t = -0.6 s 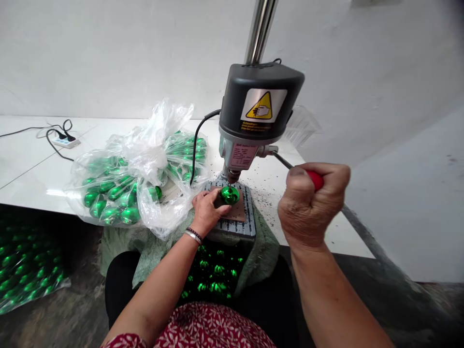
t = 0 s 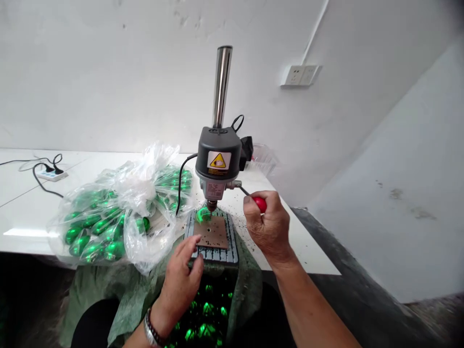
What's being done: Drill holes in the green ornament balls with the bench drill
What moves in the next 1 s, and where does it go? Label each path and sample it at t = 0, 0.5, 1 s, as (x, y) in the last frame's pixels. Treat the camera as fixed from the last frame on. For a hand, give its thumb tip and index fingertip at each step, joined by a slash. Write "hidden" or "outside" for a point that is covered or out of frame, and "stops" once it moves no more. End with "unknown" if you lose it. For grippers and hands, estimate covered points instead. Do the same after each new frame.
drill feed lever with red knob: (258, 204) (255, 153) (255, 153)
left hand: (196, 254)/(201, 238) (168, 258)/(173, 246) (151, 261)/(156, 248)
right hand: (247, 197)/(252, 200) (259, 157)/(246, 148) (246, 162)/(239, 154)

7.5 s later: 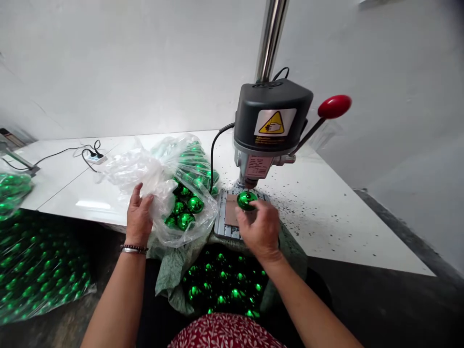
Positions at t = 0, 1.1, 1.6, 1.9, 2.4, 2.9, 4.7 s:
shiny green ornament ball: hidden (195, 209) (243, 242) (260, 216) (249, 203) (246, 203) (243, 206)
left hand: (153, 195)/(142, 183) (202, 216)/(197, 199) unknown
right hand: (233, 209)/(244, 199) (253, 250)/(247, 242) (241, 254)/(240, 227) (253, 222)/(259, 206) (249, 205)/(244, 199) (249, 209)/(239, 196) (267, 216)/(260, 212)

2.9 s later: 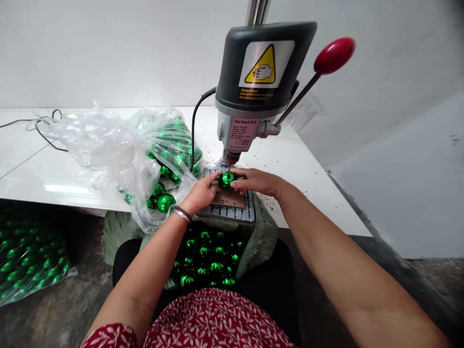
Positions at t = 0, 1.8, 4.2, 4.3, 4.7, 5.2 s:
drill feed lever with red knob: (334, 56) (334, 56) (331, 56) (318, 61) (320, 72) (327, 101)
left hand: (215, 187)/(223, 173) (229, 189)/(223, 172) stops
right hand: (229, 186)/(221, 174) (246, 193)/(240, 189) outside/(311, 49) outside/(301, 65) (322, 35)/(315, 65) (311, 84)/(305, 99)

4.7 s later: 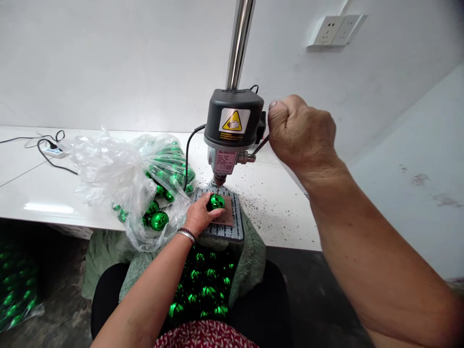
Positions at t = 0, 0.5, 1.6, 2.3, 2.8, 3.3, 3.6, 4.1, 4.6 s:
drill feed lever with red knob: (278, 122) (283, 141) (278, 172) (283, 131) (287, 117) (289, 117) (292, 118) (288, 119) (284, 119)
shiny green ornament ball: (217, 202) (216, 202) (216, 202) (215, 202) (202, 224) (200, 243) hidden hidden hidden
shiny green ornament ball: (159, 221) (159, 221) (159, 221) (159, 221) (159, 221) (159, 221) (161, 217) (163, 213) (200, 211)
left hand: (221, 210)/(214, 194) (221, 209)/(213, 193) (222, 209)/(215, 195) (221, 209)/(214, 195) (199, 223)/(206, 216) (202, 257)/(199, 228) (162, 220)/(164, 209) (167, 222)/(164, 203) (202, 210)/(199, 205)
right hand: (274, 102)/(276, 116) (271, 131)/(271, 139) (267, 165)/(265, 167) (274, 130)/(271, 136) (277, 113)/(275, 116) (280, 111)/(276, 120) (281, 112)/(277, 121) (278, 113)/(276, 121) (273, 111)/(278, 118)

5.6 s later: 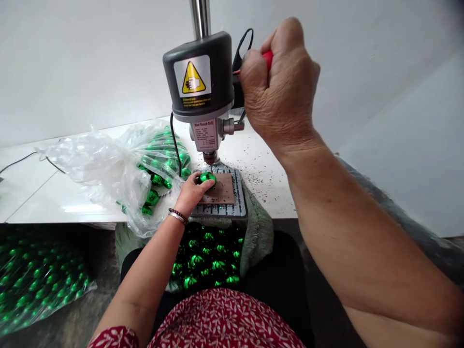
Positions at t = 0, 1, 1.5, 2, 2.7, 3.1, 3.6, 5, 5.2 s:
drill feed lever with red knob: (266, 62) (268, 60) (267, 57) (267, 69) (269, 120) (266, 131) (263, 149) (269, 103) (269, 102)
right hand: (247, 51)/(267, 57) (255, 50)/(267, 58) (259, 46)/(253, 50) (243, 65)/(256, 61) (249, 113)/(257, 114) (248, 123)/(254, 125) (246, 140)/(253, 142) (245, 102)/(255, 100) (245, 100)/(256, 99)

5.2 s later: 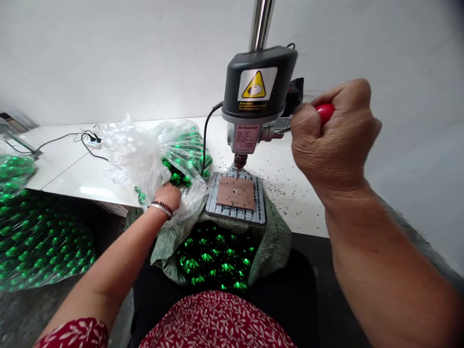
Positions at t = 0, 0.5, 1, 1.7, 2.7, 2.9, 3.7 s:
shiny green ornament ball: hidden (196, 184) (223, 183) (232, 181) (233, 181) (233, 182) (236, 186)
left hand: (172, 194)/(174, 195) (199, 187)/(198, 182) (230, 188)/(222, 175) (238, 189)/(232, 176) (240, 185)/(235, 178) (239, 189)/(235, 178) (241, 195)/(237, 178)

